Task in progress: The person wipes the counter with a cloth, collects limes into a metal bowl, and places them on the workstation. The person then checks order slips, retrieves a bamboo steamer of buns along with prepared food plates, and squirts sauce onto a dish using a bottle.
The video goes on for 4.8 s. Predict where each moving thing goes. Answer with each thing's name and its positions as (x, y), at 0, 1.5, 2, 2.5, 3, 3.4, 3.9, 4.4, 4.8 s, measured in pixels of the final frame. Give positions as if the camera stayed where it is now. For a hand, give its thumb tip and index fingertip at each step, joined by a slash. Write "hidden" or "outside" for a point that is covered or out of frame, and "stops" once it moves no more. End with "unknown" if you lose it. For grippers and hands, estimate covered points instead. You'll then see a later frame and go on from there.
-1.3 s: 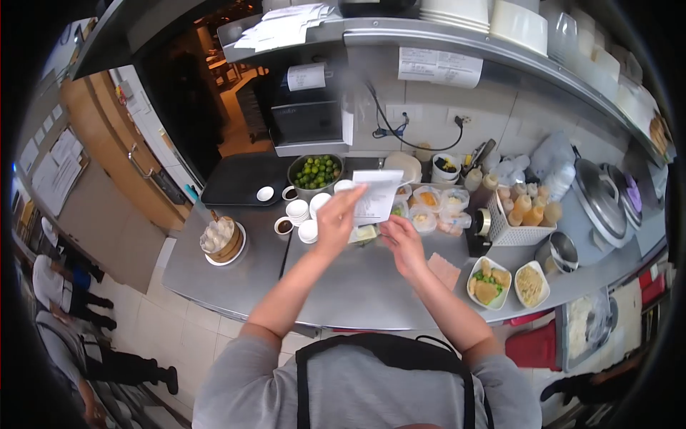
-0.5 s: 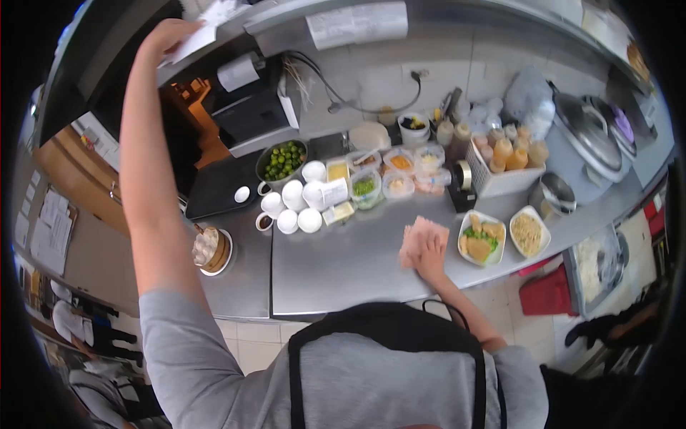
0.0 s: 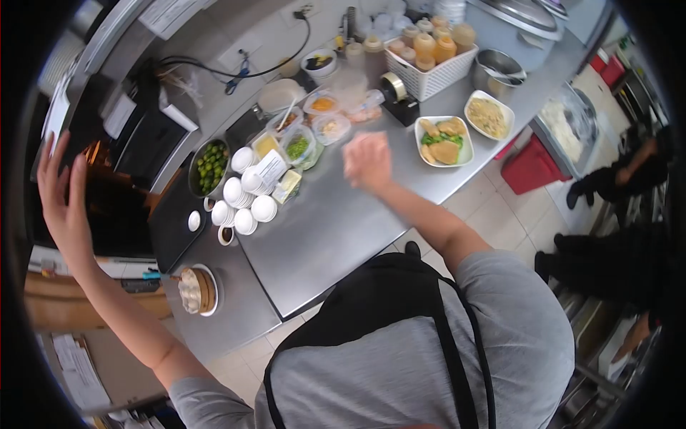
pink cloth: (367, 156) (465, 137) (304, 175) (314, 206) (325, 182) (339, 155) stops
white bowl of broccoli and sliced food: (444, 142) (370, 185) (321, 234) (315, 239) (315, 238) (321, 204) (323, 198) stops
white bowl of fried rice: (489, 116) (431, 149) (377, 165) stops
tall squeeze bottle of brown sauce: (375, 58) (375, 58) (375, 58) (375, 58) (375, 58) (374, 54) (376, 33) (378, 137) (366, 127)
left hand: (76, 153)/(66, 130) (349, 204)/(354, 200) (301, 256)/(305, 246) (295, 259)/(299, 251) (295, 258)/(301, 251) (311, 230)/(314, 223) (309, 230)/(312, 223) (302, 236)/(307, 229) (302, 235)/(308, 229)
right hand: (355, 161)/(358, 144) (465, 132)/(462, 126) (311, 179)/(310, 175) (309, 210)/(304, 205) (329, 174)/(324, 169) (360, 52)/(380, 34) (363, 26)/outside (361, 163)/(342, 156) (347, 156)/(328, 145)

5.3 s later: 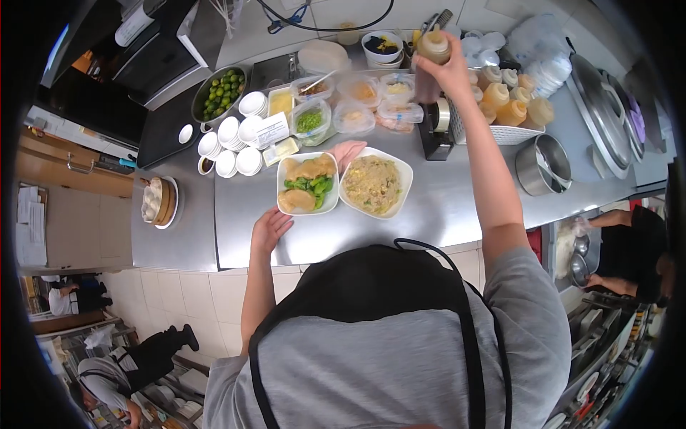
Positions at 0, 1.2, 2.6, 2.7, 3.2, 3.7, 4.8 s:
small uncapped bottle of dark sauce: (348, 34) (346, 30) (338, 146) (344, 156) (327, 148) (366, 96) (347, 52)
right hand: (417, 57)/(438, 34) (339, 15)/(347, 9) (349, 156)/(327, 130) (355, 162)/(329, 142) (340, 156)/(313, 136) (358, 118)/(358, 76) (371, 94)/(368, 84)

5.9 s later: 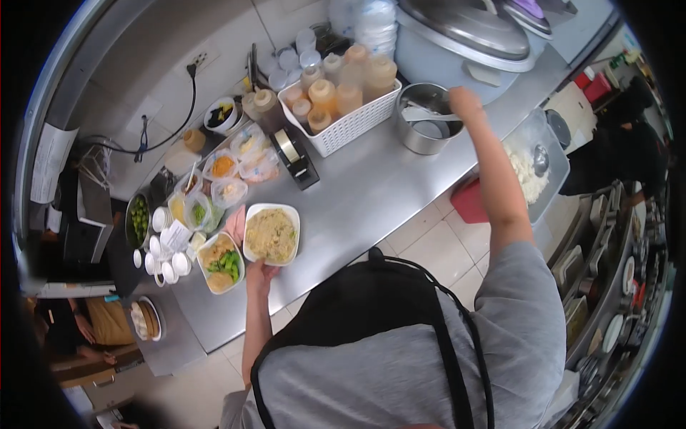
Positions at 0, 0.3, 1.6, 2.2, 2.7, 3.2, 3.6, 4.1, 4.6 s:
white bowl of fried rice: (271, 234) (275, 229) (281, 229) (280, 229) (279, 225) (280, 225) (280, 225) (281, 224) (280, 250)
metal spoon: (437, 108) (434, 113) (281, 224) (273, 234) (281, 231) (272, 236) (280, 217) (429, 120) hidden
left hand: (259, 253)/(264, 249) (254, 243)/(257, 240) (252, 240)/(254, 232) (252, 240)/(255, 231) (253, 240)/(255, 230) (254, 238)/(256, 230) (254, 239)/(256, 231) (255, 238)/(256, 228) (263, 270)/(262, 260)
right hand: (454, 95)/(454, 96) (455, 115)/(445, 105) (324, 229)/(306, 224) (318, 237)/(299, 232) (325, 235)/(306, 229) (316, 236)/(296, 231) (323, 222)/(304, 216) (449, 121)/(446, 115) (262, 181)/(260, 173)

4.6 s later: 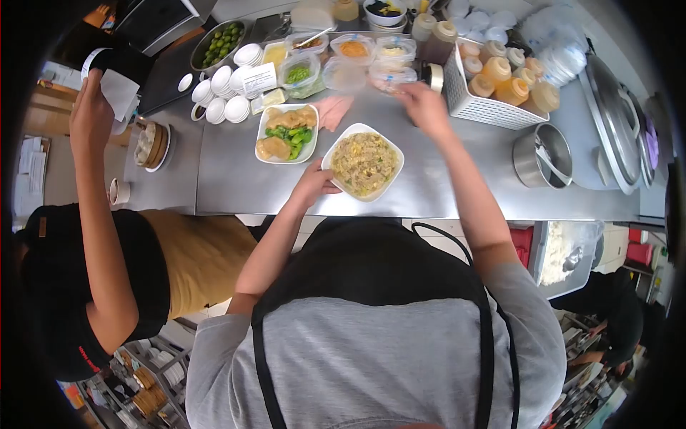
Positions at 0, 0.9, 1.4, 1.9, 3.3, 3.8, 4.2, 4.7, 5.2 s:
pink cloth: (333, 110) (432, 141) (485, 165) (399, 129) (396, 218) (505, 183) (369, 235) (484, 162) (484, 162)
white bowl of fried rice: (362, 162) (405, 136) (355, 137) (352, 131) stops
left hand: (334, 169)/(337, 159) (369, 149)/(376, 137) (334, 156)/(337, 144) (315, 172)/(322, 167) (328, 236)/(332, 234) (306, 255)/(305, 253) (295, 271)/(293, 266) (295, 262)/(292, 258) (290, 259)/(288, 258)
right hand: (406, 92)/(406, 84) (414, 137)/(397, 129) (487, 168)/(490, 155) (398, 142)/(398, 125) (382, 219)/(377, 206) (491, 175)/(509, 170) (378, 231)/(372, 226) (430, 227)/(424, 223) (471, 211)/(470, 205)

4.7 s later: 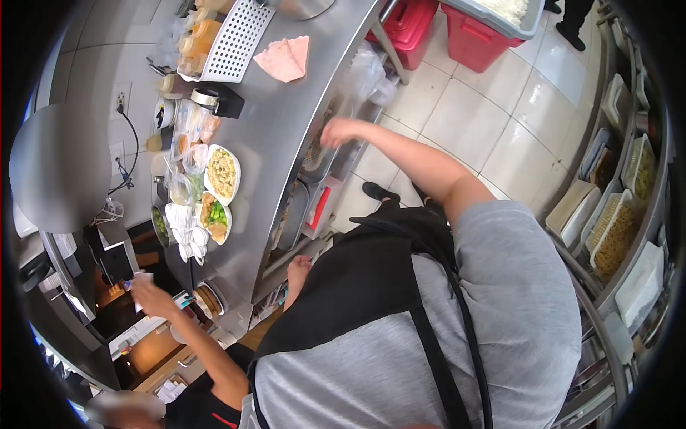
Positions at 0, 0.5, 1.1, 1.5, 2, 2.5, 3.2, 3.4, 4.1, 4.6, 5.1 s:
white bowl of broccoli and sliced food: (215, 218) (215, 218) (215, 218) (215, 218) (215, 218) (215, 218) (222, 220) (219, 255) (226, 317) (218, 316) (221, 324)
white bowl of fried rice: (222, 174) (222, 174) (222, 174) (222, 174) (222, 174) (222, 174) (218, 177) (220, 182) (207, 284) (208, 301) (218, 306)
wooden clothespin: hidden hidden (429, 61) (331, 73) (207, 154) (205, 153) (203, 156) (207, 158) (195, 258) (201, 273) (215, 279)
curled white order slip: hidden hidden (220, 270) (220, 270) (222, 289) (239, 266) (248, 249) (247, 278) (252, 324) (243, 325) (250, 340)
left hand: (306, 268)/(305, 267) (299, 269)/(299, 270) (153, 249)/(146, 251) (206, 261)/(214, 258) (213, 283)/(214, 279) (222, 249)/(228, 249) (227, 247)/(228, 239) (228, 278)/(229, 269) (238, 327)/(238, 322) (230, 326)/(231, 320) (236, 334)/(238, 330)
right hand: (323, 137)/(322, 139) (350, 77)/(348, 75) (435, 57)/(432, 63) (341, 69)/(340, 73) (205, 145)/(211, 141) (197, 149)/(201, 140) (227, 169)/(229, 169) (230, 173)/(232, 173) (212, 277)/(213, 274) (213, 292)/(215, 289) (229, 302)/(235, 300)

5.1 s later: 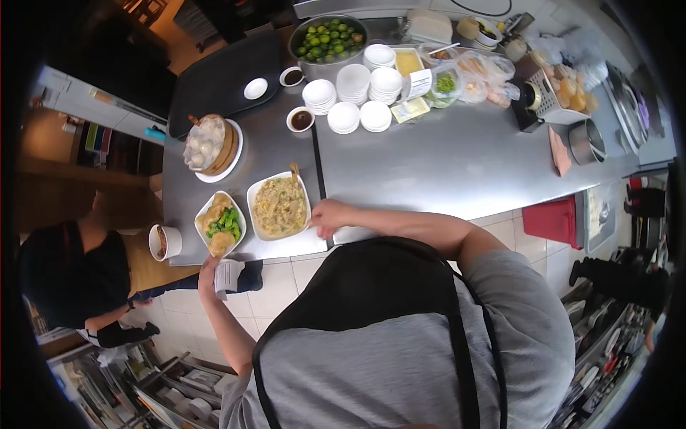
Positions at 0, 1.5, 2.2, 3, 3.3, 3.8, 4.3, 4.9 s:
white bowl of broccoli and sliced food: (220, 224) (241, 238) (232, 220) (260, 220) stops
white bowl of fried rice: (279, 206) (292, 202) stops
curled white order slip: (227, 276) (516, 162) (517, 150) (527, 158) (528, 163) (532, 158) (536, 146) (518, 172)
left hand: (217, 253)/(222, 250) (330, 168)/(318, 165) (234, 232)/(233, 228) outside unknown
right hand: (309, 219)/(313, 223) (528, 161)/(531, 138) (529, 146)/(533, 131) (542, 155)/(541, 148) (541, 160)/(541, 154) (547, 155)/(546, 149) (555, 145)/(552, 135) (535, 162)/(539, 130)

